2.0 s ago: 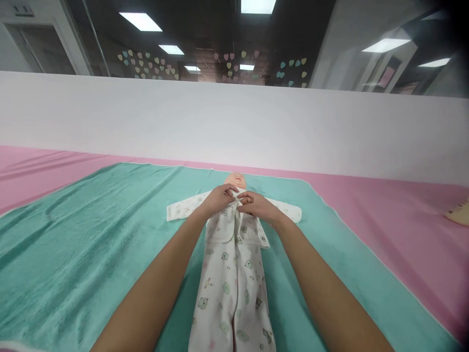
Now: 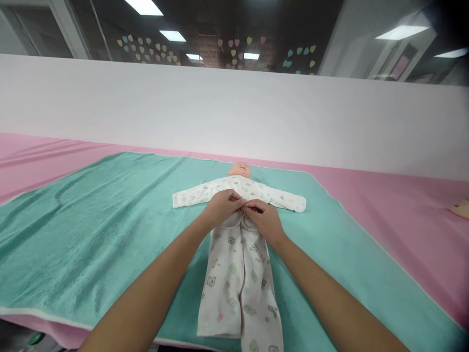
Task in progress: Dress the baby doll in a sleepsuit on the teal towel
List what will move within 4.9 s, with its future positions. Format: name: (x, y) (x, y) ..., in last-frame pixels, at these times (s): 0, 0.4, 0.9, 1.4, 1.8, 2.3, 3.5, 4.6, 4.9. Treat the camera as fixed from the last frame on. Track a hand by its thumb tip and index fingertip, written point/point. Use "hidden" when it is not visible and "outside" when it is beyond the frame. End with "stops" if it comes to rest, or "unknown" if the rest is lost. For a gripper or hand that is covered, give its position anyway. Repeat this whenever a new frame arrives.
left hand: (243, 201)/(241, 204) (238, 203)/(242, 200) (240, 204)/(243, 202) (243, 202)/(242, 200) (242, 197)/(243, 202) (219, 188)/(220, 190) (212, 179)/(214, 175) (238, 215)/(241, 204) (238, 297)/(245, 271)
right hand: (246, 208)/(242, 208) (248, 207)/(247, 205) (247, 208)/(247, 204) (249, 203)/(248, 202) (251, 207)/(244, 203) (285, 199)/(286, 196) (284, 200)/(280, 192) (273, 236)/(267, 231) (281, 260)/(279, 260)

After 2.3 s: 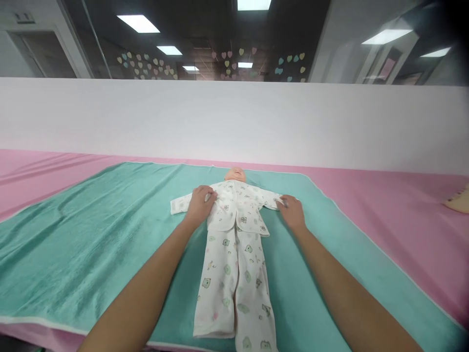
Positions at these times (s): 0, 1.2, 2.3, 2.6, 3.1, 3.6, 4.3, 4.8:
white printed baby pants: (234, 282) (234, 282) (234, 282) (234, 282) (236, 269) (233, 267) (234, 276) (236, 280)
left hand: (213, 194)/(214, 196) (207, 185)/(209, 181) (231, 218)/(234, 208) (230, 296)/(238, 272) (217, 319)/(231, 290) (218, 319)/(222, 298) (214, 348)/(237, 324) outside
right hand: (278, 201)/(280, 199) (277, 202)/(273, 195) (267, 238)/(260, 233) (273, 260)/(271, 260) (265, 334)/(249, 302) (249, 309)/(243, 283) (277, 327)/(248, 303) outside

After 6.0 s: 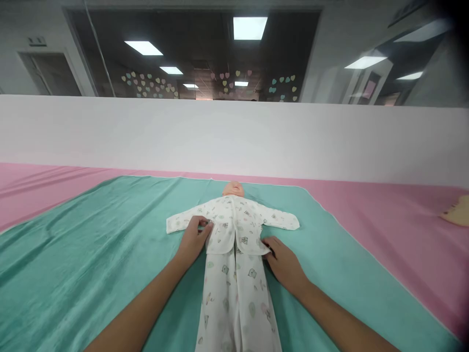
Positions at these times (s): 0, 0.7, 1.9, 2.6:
left hand: (212, 223)/(210, 222) (211, 229)/(203, 240) (195, 224)/(194, 212) (167, 229)/(169, 222)
right hand: (270, 252)/(260, 249) (270, 260)/(268, 260) (270, 229)/(270, 215) (291, 229)/(293, 219)

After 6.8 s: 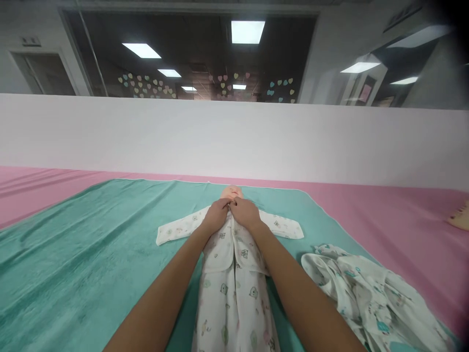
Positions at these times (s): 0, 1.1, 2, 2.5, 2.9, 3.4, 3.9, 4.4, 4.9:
white printed baby top: (233, 231) (235, 241) (236, 242) (236, 241) (243, 237) (225, 232) (212, 235) (224, 238) (216, 238)
left hand: (227, 206)/(237, 202) (227, 218)/(236, 217) (233, 240)/(237, 236) (225, 238)/(231, 237) (173, 217)/(182, 212) (202, 222)/(203, 210) (187, 219)/(190, 216) (179, 227)/(186, 219) (182, 227)/(180, 208)
right hand: (234, 203)/(234, 208) (238, 219)/(241, 226) (240, 244)/(247, 253) (245, 234)/(248, 242) (300, 228)/(304, 233) (213, 212)/(213, 206) (205, 221)/(202, 212) (197, 231)/(200, 222) (194, 221)/(203, 214)

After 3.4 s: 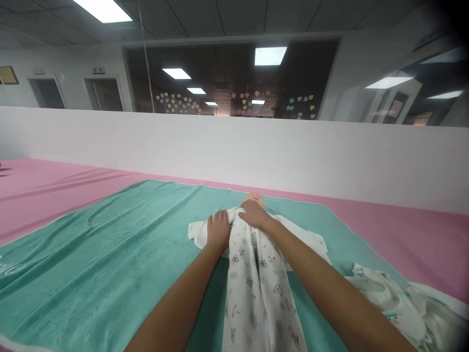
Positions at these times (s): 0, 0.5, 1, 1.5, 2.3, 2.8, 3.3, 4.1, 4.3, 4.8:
white printed baby top: (253, 233) (242, 236) (251, 239) (244, 238) (269, 241) (277, 241) (279, 245) (274, 246) (273, 243) (277, 241)
baby doll: (251, 221) (251, 221) (261, 223) (264, 224) (257, 222) (257, 222) (246, 217) (234, 217) (236, 219) (242, 227)
left hand: (229, 223)/(230, 212) (216, 218)/(218, 216) (209, 225)/(214, 219) (211, 225)/(210, 208) (211, 225)/(211, 220) (279, 228)/(276, 224) (277, 227)/(281, 224) (277, 224)/(278, 219) (282, 227)/(279, 221) (234, 237)/(232, 220)
right hand: (240, 214)/(239, 209) (232, 222)/(229, 215) (225, 230)/(227, 223) (225, 220)/(231, 215) (295, 228)/(292, 225) (296, 229)/(293, 232) (300, 226)/(296, 231) (308, 227)/(301, 230) (312, 224)/(303, 225) (299, 226)/(295, 221)

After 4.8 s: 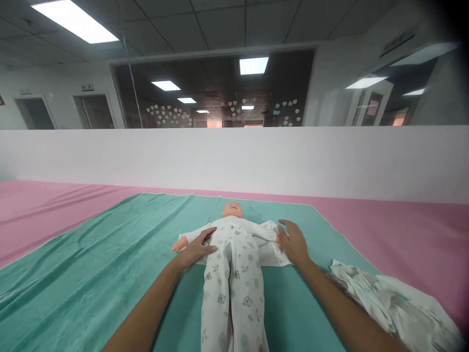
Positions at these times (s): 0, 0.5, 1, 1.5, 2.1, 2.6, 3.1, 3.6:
white printed baby pants: (234, 288) (234, 306) (236, 346) outside outside hidden hidden hidden
left hand: (217, 245)/(218, 228) (221, 255)/(214, 255) (215, 281)/(207, 286) (214, 326)/(207, 329) outside unknown
right hand: (279, 229)/(277, 224) (249, 244)/(259, 251) (253, 280)/(261, 284) (256, 317)/(262, 322) outside unknown

